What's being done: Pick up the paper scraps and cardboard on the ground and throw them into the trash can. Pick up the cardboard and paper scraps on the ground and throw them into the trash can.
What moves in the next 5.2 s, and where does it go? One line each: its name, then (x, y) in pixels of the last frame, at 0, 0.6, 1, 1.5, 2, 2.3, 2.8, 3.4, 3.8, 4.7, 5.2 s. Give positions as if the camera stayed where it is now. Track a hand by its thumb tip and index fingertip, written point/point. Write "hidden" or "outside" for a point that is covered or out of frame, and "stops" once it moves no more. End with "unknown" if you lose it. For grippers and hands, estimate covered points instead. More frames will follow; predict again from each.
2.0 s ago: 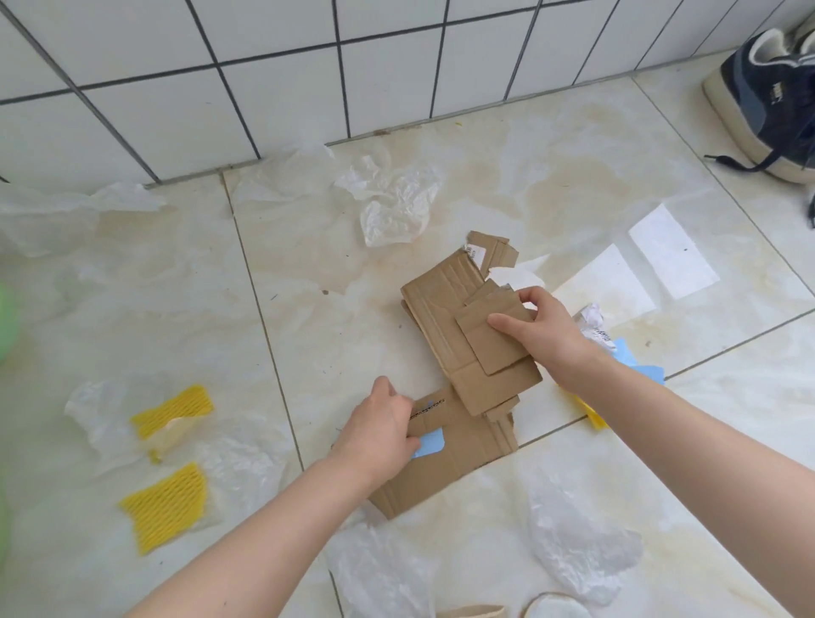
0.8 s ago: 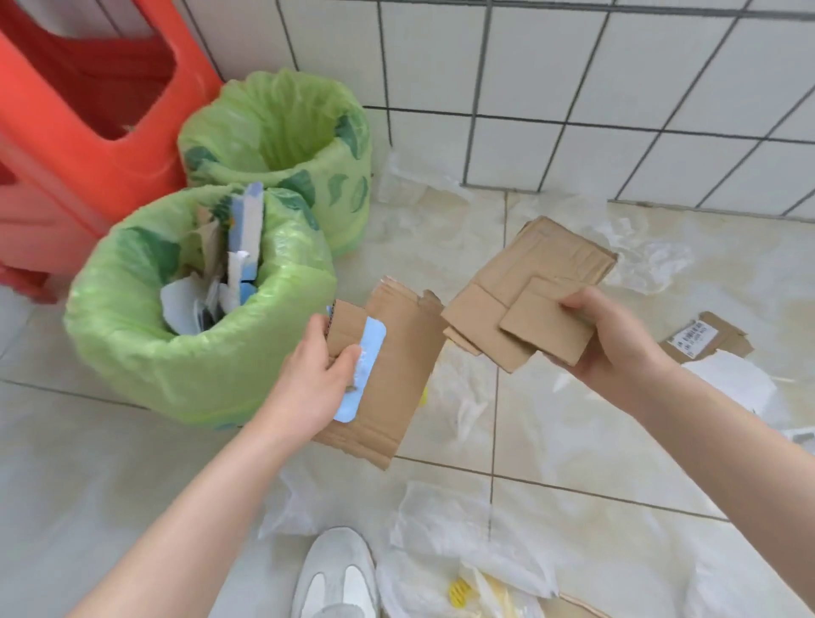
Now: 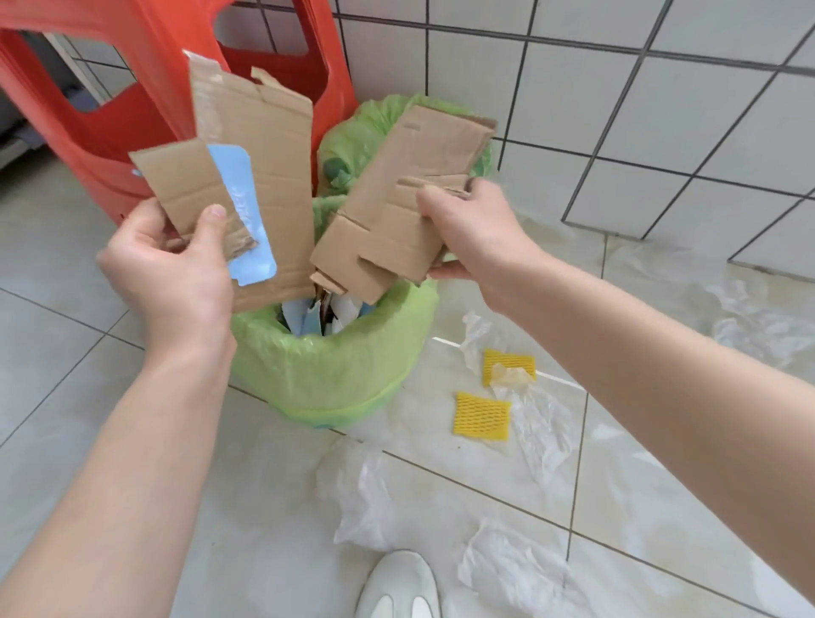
cardboard pieces with blue card: (242, 191) (299, 194) (331, 233) (354, 240) (331, 260) stops
stack of brown cardboard pieces: (401, 204) (373, 222) (355, 245) (375, 267) (368, 259) stops
cardboard piece with barcode label: outside outside outside outside outside outside outside outside outside (726, 459) (798, 489)
torn white paper sheet: outside outside outside outside outside outside outside outside (802, 493) outside outside
left hand: (213, 206)/(207, 192) (281, 244)/(280, 221) (324, 283)/(312, 270) (356, 281)/(355, 275) (432, 269)/(437, 246) (558, 395)/(568, 388) (701, 535)/(701, 537) (783, 466)/(780, 451) (784, 467)/(812, 446) (745, 497)/(738, 412) outside
right hand: (418, 194)/(421, 187) (369, 226)/(375, 232) (335, 256)/(358, 270) (366, 262)/(384, 267) (548, 333)/(542, 345) (671, 472)/(661, 476) outside outside outside outside outside

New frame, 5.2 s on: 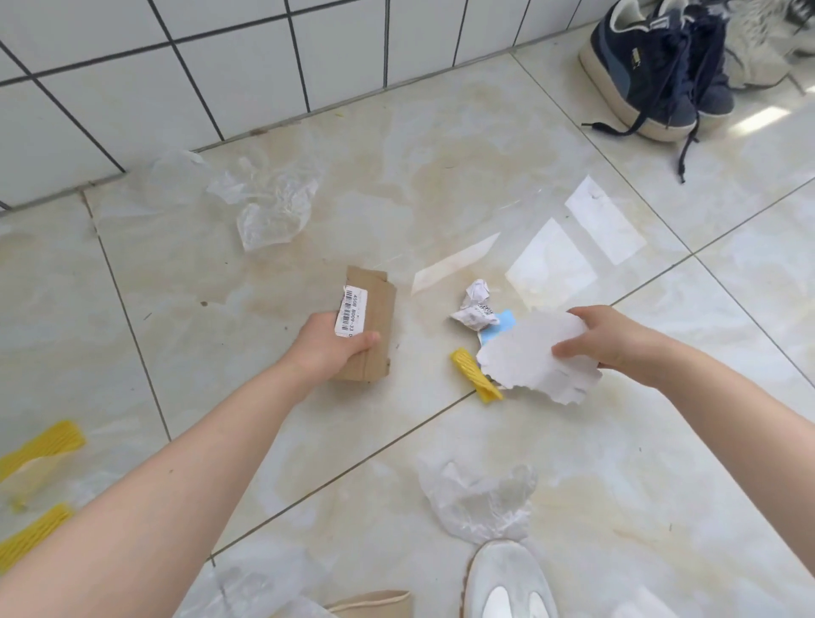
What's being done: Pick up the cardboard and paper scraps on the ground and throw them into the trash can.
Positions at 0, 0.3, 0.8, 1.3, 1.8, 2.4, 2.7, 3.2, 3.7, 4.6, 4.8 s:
cardboard piece with barcode label: (364, 324) (439, 305) (467, 322) (333, 310) (173, 478) outside outside outside outside (226, 590) (217, 603)
torn white paper sheet: (537, 357) (513, 355) (494, 386) (473, 352) (344, 505) outside outside outside (324, 579) (331, 441) (347, 401)
blue paper scrap: (497, 327) (497, 327) (499, 334) (459, 313) (266, 511) outside outside outside (247, 589) (319, 433) (344, 392)
long clear plastic strip: hidden hidden hidden outside outside hidden hidden hidden (214, 546) (232, 501) (248, 464)
left hand: (377, 334)/(369, 327) (446, 314)/(439, 317) (474, 331)/(460, 323) (347, 316)/(327, 297) (180, 502)/(172, 478) outside/(207, 617) outside/(179, 612) outside outside (233, 609)/(231, 580) outside/(223, 592)
right hand: (556, 353)/(547, 339) (527, 356)/(538, 333) (503, 382)/(508, 338) (491, 335)/(481, 324) (349, 482)/(335, 471) outside/(370, 600) outside outside/(324, 608) (335, 556)/(315, 549) (339, 439)/(339, 418) (363, 394)/(363, 378)

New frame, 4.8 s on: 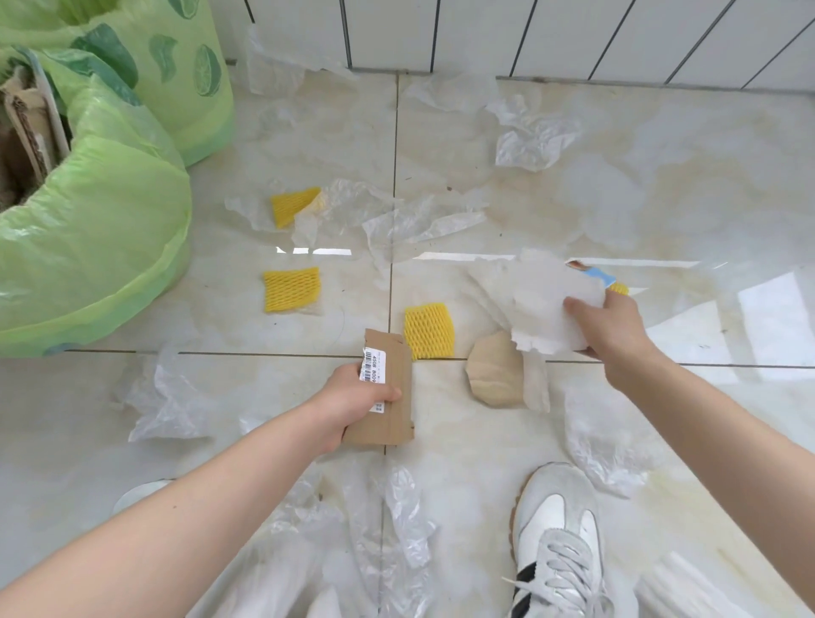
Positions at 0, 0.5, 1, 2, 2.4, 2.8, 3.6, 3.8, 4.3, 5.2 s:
cardboard piece with barcode label: (382, 389) (398, 382) (377, 372) (199, 227) outside outside outside outside outside hidden
torn white paper sheet: (548, 301) (506, 347) (511, 359) (326, 240) (147, 142) (44, 102) outside outside (48, 163) outside
blue paper scrap: (593, 273) (526, 297) (526, 310) (329, 164) (97, 41) outside outside outside outside outside
rounded brown paper scrap: (497, 370) (497, 370) (491, 385) (222, 282) (15, 204) outside (25, 170) stops
long clear plastic strip: (497, 287) (523, 300) stops
left hand: (400, 394)/(397, 380) (416, 390)/(414, 376) (394, 377)/(393, 364) (215, 239)/(210, 217) outside outside outside outside outside/(1, 142) (168, 343)/(181, 325)
right hand: (570, 299)/(571, 290) (524, 332)/(519, 328) (531, 343)/(534, 343) (344, 213)/(343, 198) (150, 99)/(139, 93) (26, 41)/(13, 36) outside outside (38, 133)/(50, 140) (324, 357)/(311, 353)

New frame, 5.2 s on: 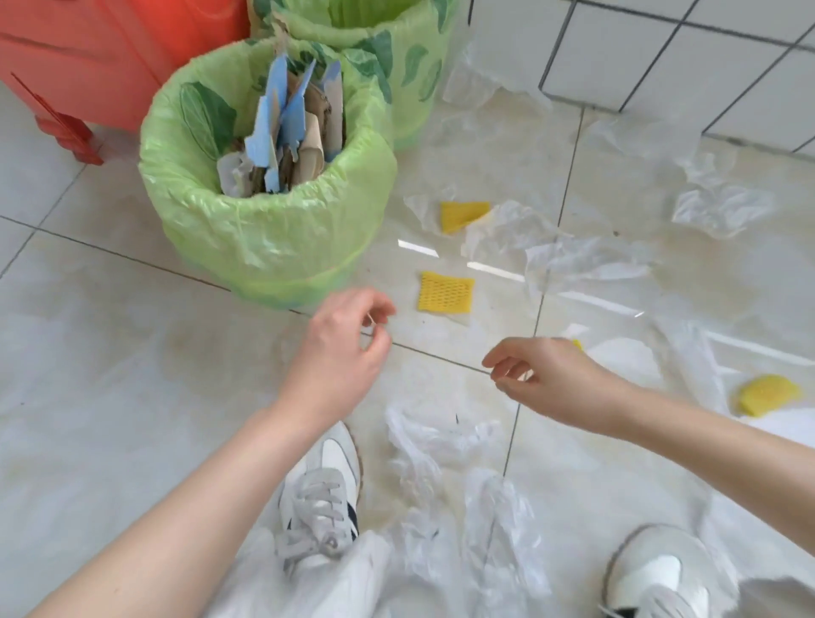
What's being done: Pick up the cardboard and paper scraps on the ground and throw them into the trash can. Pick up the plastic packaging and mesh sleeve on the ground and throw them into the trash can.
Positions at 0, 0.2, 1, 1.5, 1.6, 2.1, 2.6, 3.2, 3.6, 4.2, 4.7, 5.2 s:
flat yellow mesh sleeve: (446, 293) (446, 293) (446, 293) (446, 293) (446, 293) (446, 293) (446, 293) (446, 293) (446, 293) (448, 262) (453, 281) (528, 292)
wide yellow mesh sleeve: (576, 344) (576, 344) (576, 344) (576, 344) (576, 344) (576, 344) (576, 344) (576, 344) (576, 344) (564, 381) hidden hidden
large clear plastic wrapper: (465, 510) (465, 510) (466, 552) (487, 486) (473, 470) (405, 404) (382, 376) (460, 385) (599, 349) (571, 340) (541, 355) (669, 352)
small clear plastic wrapper: (321, 365) (321, 365) (321, 365) (321, 365) (321, 365) (326, 356) (337, 342) (389, 346) (449, 312) (448, 333) (433, 337) (490, 348)
left hand: (378, 327)/(393, 315) (433, 440)/(448, 431) (419, 518)/(421, 509) (417, 424)/(413, 431) (398, 398)/(411, 401) (345, 372)/(321, 330) (350, 383)/(347, 340) (377, 337)/(383, 341) (451, 281)/(452, 284) (455, 296)/(446, 262) (439, 298)/(435, 286) (508, 308)/(509, 288)
right hand: (501, 378)/(484, 369) (510, 477)/(492, 445) (546, 558)/(527, 533) (574, 495)/(549, 484) (559, 477)/(535, 471) (457, 450)/(448, 417) (396, 446)/(372, 382) (481, 377)/(470, 366) (615, 359)/(619, 348) (544, 370)/(597, 342) (562, 384)/(561, 355) (671, 385)/(674, 366)

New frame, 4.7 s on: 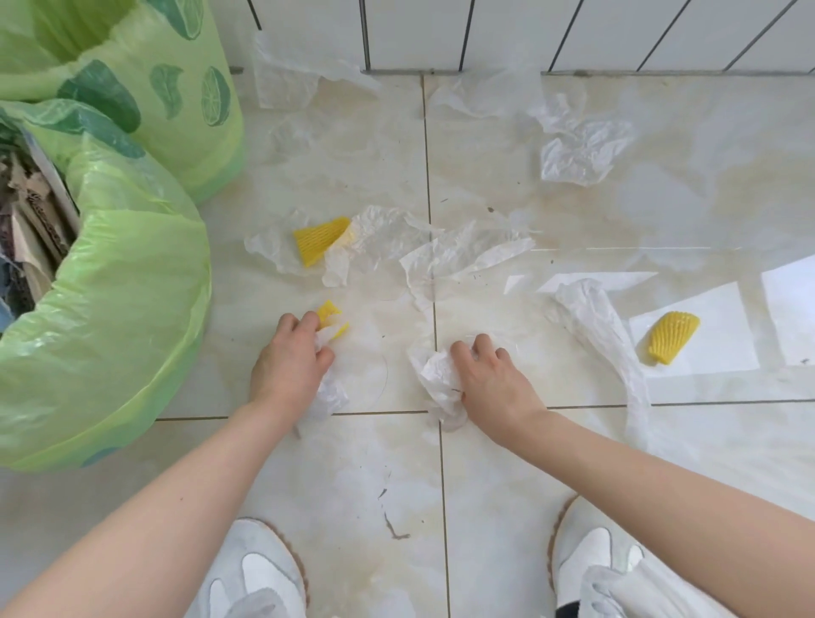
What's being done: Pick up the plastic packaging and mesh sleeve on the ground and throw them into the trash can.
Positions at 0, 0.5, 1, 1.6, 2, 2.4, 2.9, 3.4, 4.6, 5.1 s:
flat yellow mesh sleeve: (331, 319) (401, 314) (420, 277) (436, 281) (443, 264) (379, 221) (226, 228) outside (35, 21) (35, 21)
rolled yellow mesh sleeve: (672, 336) (672, 336) hidden hidden hidden hidden (346, 246) outside hidden hidden
large clear plastic wrapper: (439, 380) (552, 345) (633, 314) (614, 311) (601, 282) (520, 247) (288, 173) outside (57, 24) (55, 46)
small clear plastic wrapper: (329, 389) (385, 392) (405, 326) (412, 335) (422, 324) (350, 224) (147, 253) outside hidden hidden
thin clear plastic film: (462, 255) (462, 255) (477, 248) (480, 253) (491, 253) (430, 207) (261, 265) outside hidden hidden
left hand: (320, 345)/(313, 331) (389, 340)/(384, 318) (410, 287)/(407, 265) (431, 291)/(423, 275) (427, 278)/(430, 265) (361, 245)/(351, 234) (188, 278)/(171, 299) outside (84, 64)/(66, 24) outside
right hand: (476, 394)/(467, 363) (576, 367)/(572, 349) (656, 342)/(655, 327) (644, 331)/(639, 318) (621, 305)/(612, 288) (527, 270)/(525, 258) (315, 211)/(323, 206) outside outside/(88, 6) outside

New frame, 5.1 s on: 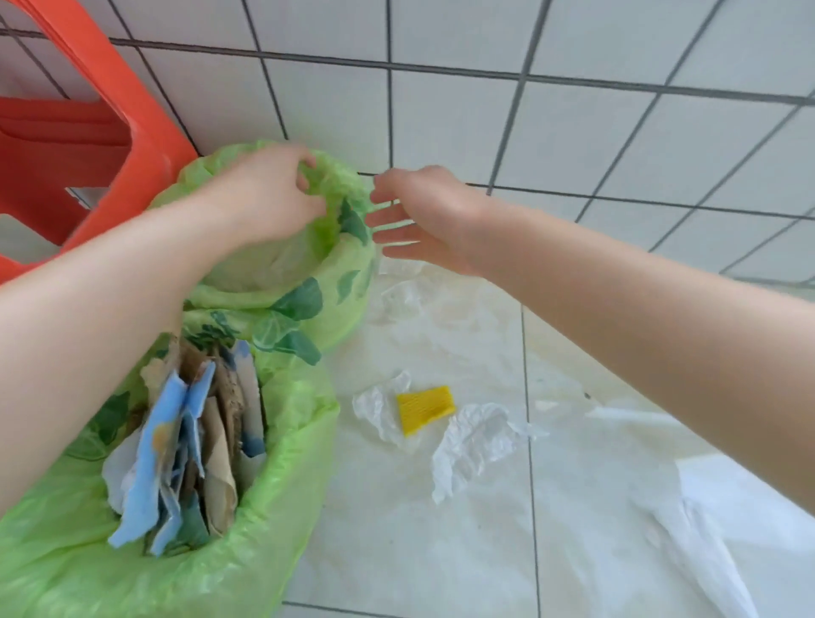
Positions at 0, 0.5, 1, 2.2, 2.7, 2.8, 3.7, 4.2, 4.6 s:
narrow yellow mesh sleeve: (424, 408) (424, 408) (424, 408) (424, 408) (424, 408) (424, 408) (450, 416) (440, 409) (412, 427)
crinkled clear plastic wrapper: (474, 443) (474, 443) (506, 439) (529, 466) (528, 465) (536, 467) (452, 428) (454, 416) (418, 439)
long clear plastic strip: (700, 548) (700, 548) (703, 550) outside outside outside (652, 485) (684, 423) (635, 501)
crumpled clear plastic bag: outside outside outside outside outside outside outside (699, 539) (657, 532)
left hand: (327, 197)/(318, 157) (554, 401)/(558, 383) (506, 494)/(513, 448) (527, 480)/(503, 498) (519, 477)/(512, 503) (523, 480)/(514, 502) (451, 441)/(436, 409) (456, 428)/(450, 437) (426, 443)/(404, 428)
right hand: (377, 184)/(369, 206) (655, 453)/(633, 438) (714, 604)/(743, 564) outside outside outside (713, 553)/(714, 541) (725, 496)/(739, 492) (665, 560)/(681, 466)

